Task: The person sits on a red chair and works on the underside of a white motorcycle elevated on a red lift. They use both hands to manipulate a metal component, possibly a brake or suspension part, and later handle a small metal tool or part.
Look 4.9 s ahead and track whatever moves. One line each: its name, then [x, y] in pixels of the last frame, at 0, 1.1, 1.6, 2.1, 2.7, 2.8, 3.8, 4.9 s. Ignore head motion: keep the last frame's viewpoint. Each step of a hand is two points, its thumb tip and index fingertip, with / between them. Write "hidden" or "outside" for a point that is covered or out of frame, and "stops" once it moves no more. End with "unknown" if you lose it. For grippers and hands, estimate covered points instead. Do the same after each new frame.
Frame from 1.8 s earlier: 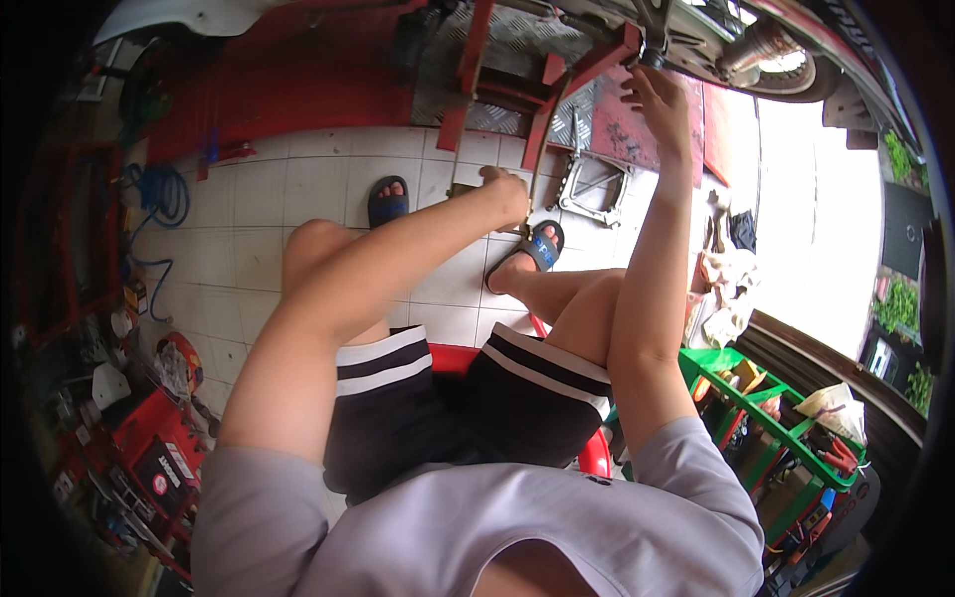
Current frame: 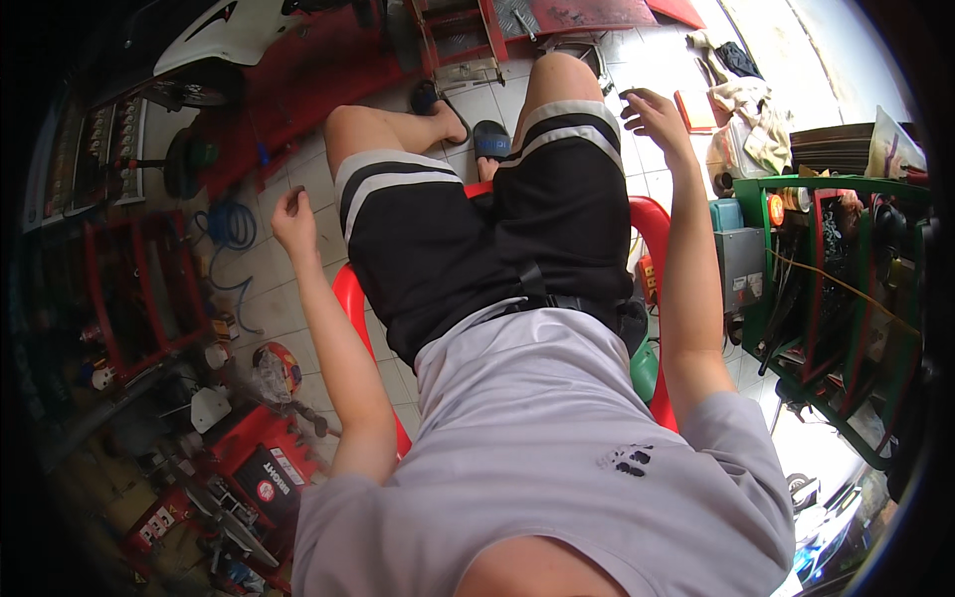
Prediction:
right hand: [627, 93]/[618, 94] [617, 94]/[612, 90] [618, 94]/[615, 89] [621, 90]/[618, 86] [626, 89]/[623, 85] [626, 89]/[623, 85] [632, 85]/[629, 80] [636, 84]/[632, 78]

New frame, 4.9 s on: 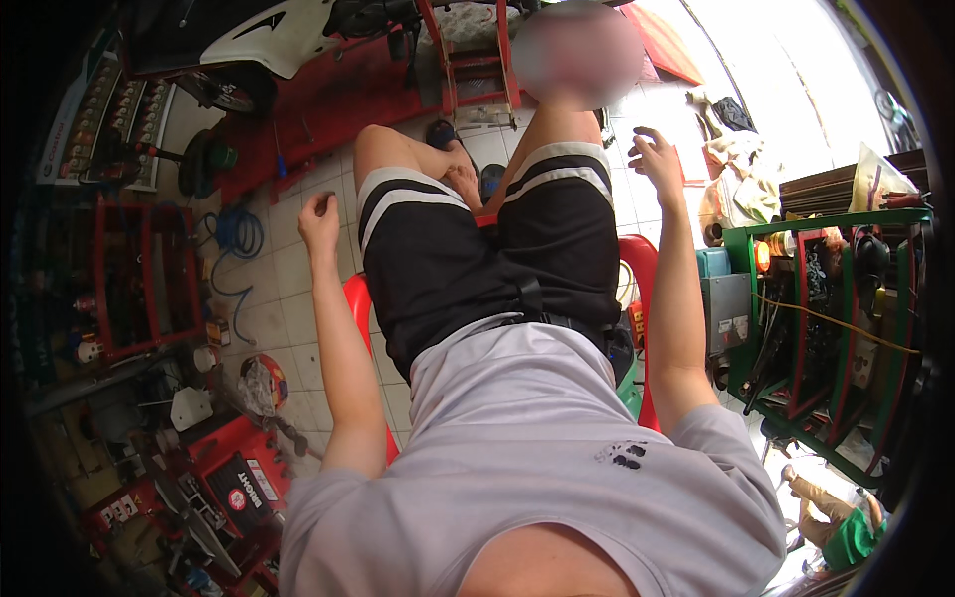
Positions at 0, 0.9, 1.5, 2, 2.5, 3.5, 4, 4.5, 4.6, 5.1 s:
metal clamp bracket with long arms: [482, 115] [482, 115] [482, 115] [482, 115] [482, 115] [491, 142] [491, 143] [506, 157] stops
left hand: [332, 196]/[331, 192] [332, 195]/[331, 191] [331, 196]/[331, 192] [335, 198]/[334, 194] [302, 198]/[300, 190] [442, 66]/[445, 69] [456, 72]/[455, 75] [452, 89]/[450, 88] stops
right hand: [636, 137]/[633, 131] [637, 138]/[635, 131] [636, 137]/[634, 130] [639, 141]/[635, 134] [621, 141]/[615, 135] [457, 92]/[468, 92] [448, 106]/[456, 89] [455, 107]/[465, 90] [455, 106]/[465, 88] [474, 109]/[473, 104]

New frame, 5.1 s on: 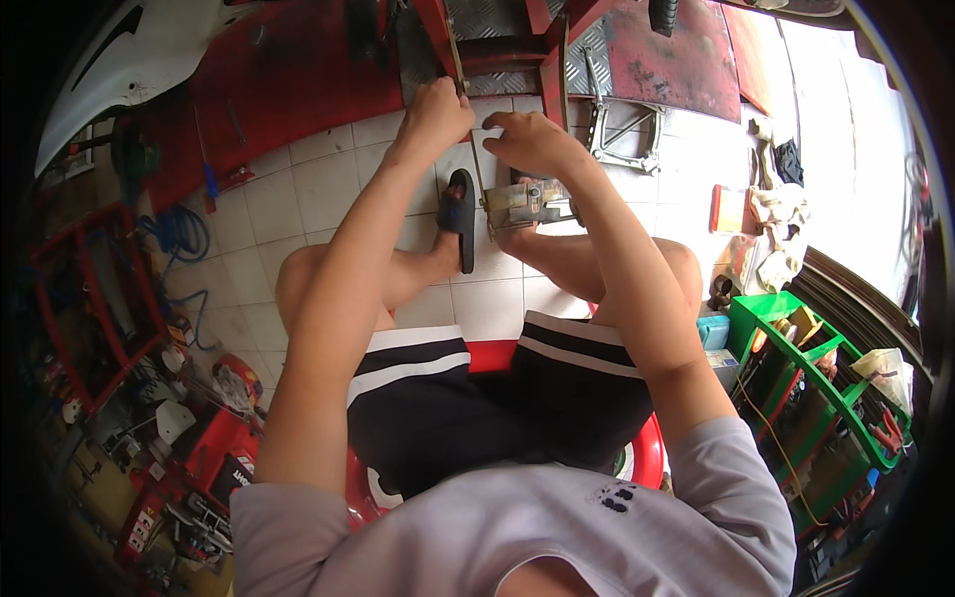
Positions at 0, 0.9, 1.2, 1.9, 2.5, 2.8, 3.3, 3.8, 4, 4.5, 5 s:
metal clamp bracket with long arms: [525, 200] [525, 197] [516, 185] [507, 174] stops
left hand: [461, 96]/[450, 93] [470, 89]/[454, 88] [468, 123]/[463, 140] [453, 179]/[457, 179] [470, 201]/[477, 208] [468, 195]/[472, 221] [450, 182]/[468, 217] [454, 182]/[455, 199] [455, 181]/[462, 203] [460, 180]/[452, 192] [461, 178]/[445, 187]
right hand: [489, 148]/[487, 124] [519, 203]/[515, 187] [513, 199]/[502, 183] [487, 177]/[484, 171] [492, 185]/[494, 178] stops

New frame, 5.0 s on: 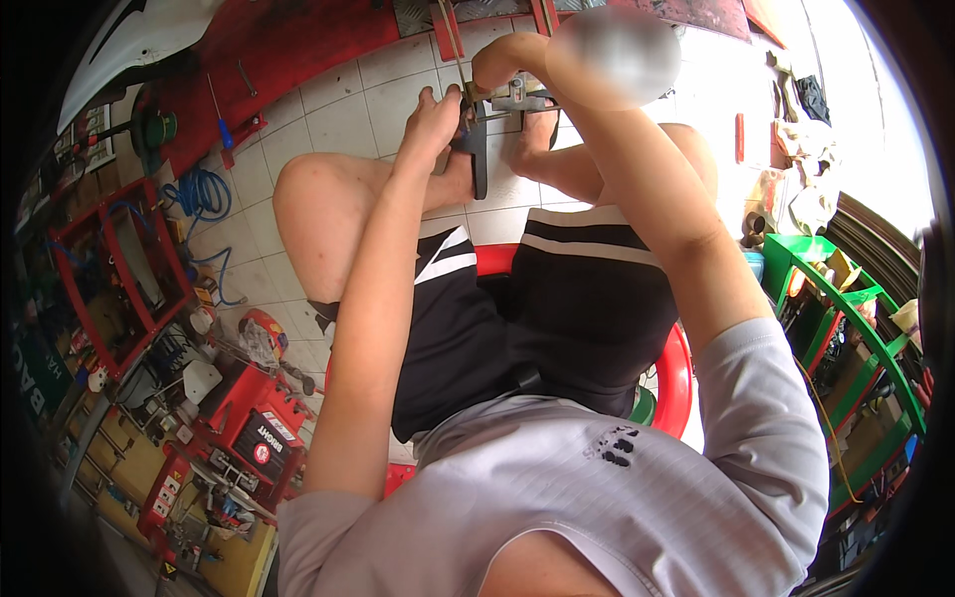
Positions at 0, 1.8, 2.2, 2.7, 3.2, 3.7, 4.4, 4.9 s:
metal clamp bracket with long arms: [513, 96] [520, 100] [534, 88] [530, 28] [510, 51] [516, 50] [518, 37] [520, 38]
left hand: [456, 85]/[447, 102] [475, 91]/[471, 112] [478, 77]/[467, 85] [433, 22]/[450, 14] [475, 80]/[458, 34] [396, 38]/[421, 35] [382, 33]/[419, 34] [384, 42]/[411, 50]
right hand: [489, 87]/[498, 84] [488, 91]/[502, 96] [485, 51]/[477, 47] [490, 165]/[493, 137] [536, 30]/[483, 16] [576, 26]/[509, 5] [590, 22]/outside [590, 21]/outside

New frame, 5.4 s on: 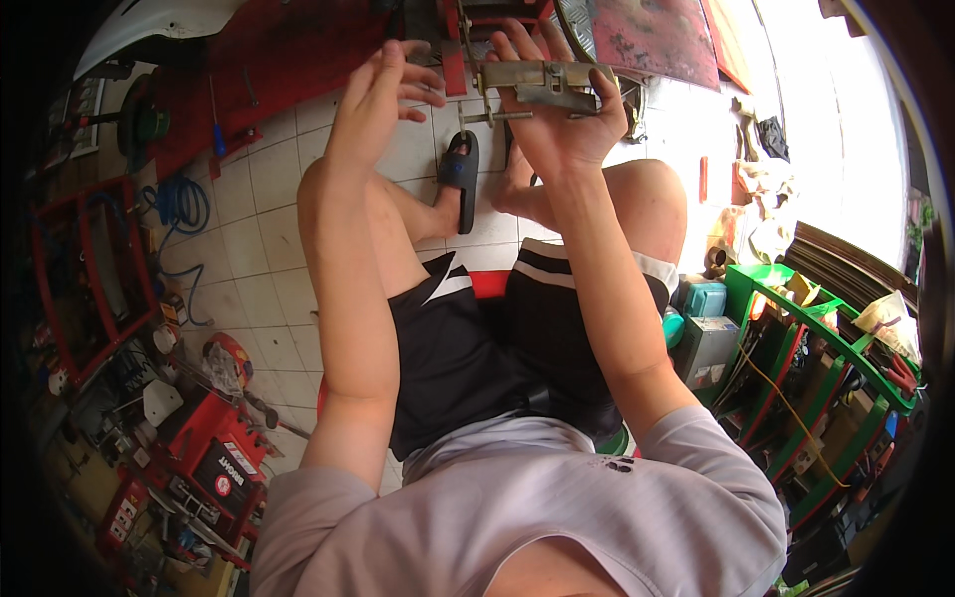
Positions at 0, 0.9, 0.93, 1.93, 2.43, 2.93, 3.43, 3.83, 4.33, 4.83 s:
left hand: [400, 42]/[431, 55] [398, 33]/[439, 57] [398, 32]/[442, 54] [479, 136]/[494, 101] [475, 126]/[491, 89] [476, 121]/[495, 75] [476, 120]/[490, 70] [468, 121]/[467, 75] [470, 102]/[464, 68] [459, 101]/[458, 76]
right hand: [606, 73]/[545, 22] [605, 73]/[545, 27] [606, 74]/[545, 28] [607, 73]/[549, 36] stops

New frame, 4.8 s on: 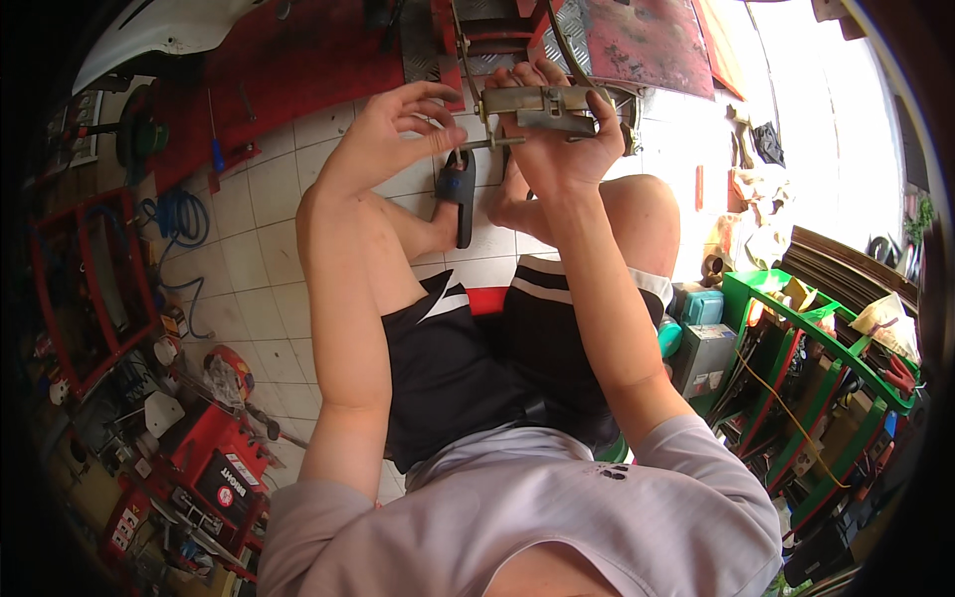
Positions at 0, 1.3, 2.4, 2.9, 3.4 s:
metal clamp bracket with long arms: [540, 103] [495, 90] [511, 99] [523, 105] [520, 113]
left hand: [455, 124]/[453, 98] [436, 114]/[433, 106] [463, 132]/[480, 86] [461, 136]/[480, 88] [461, 153]/[477, 113]
right hand: [599, 93]/[545, 61] [527, 73]/[493, 82] [542, 81]/[516, 87] [556, 87]/[521, 85] [554, 102]/[518, 95]

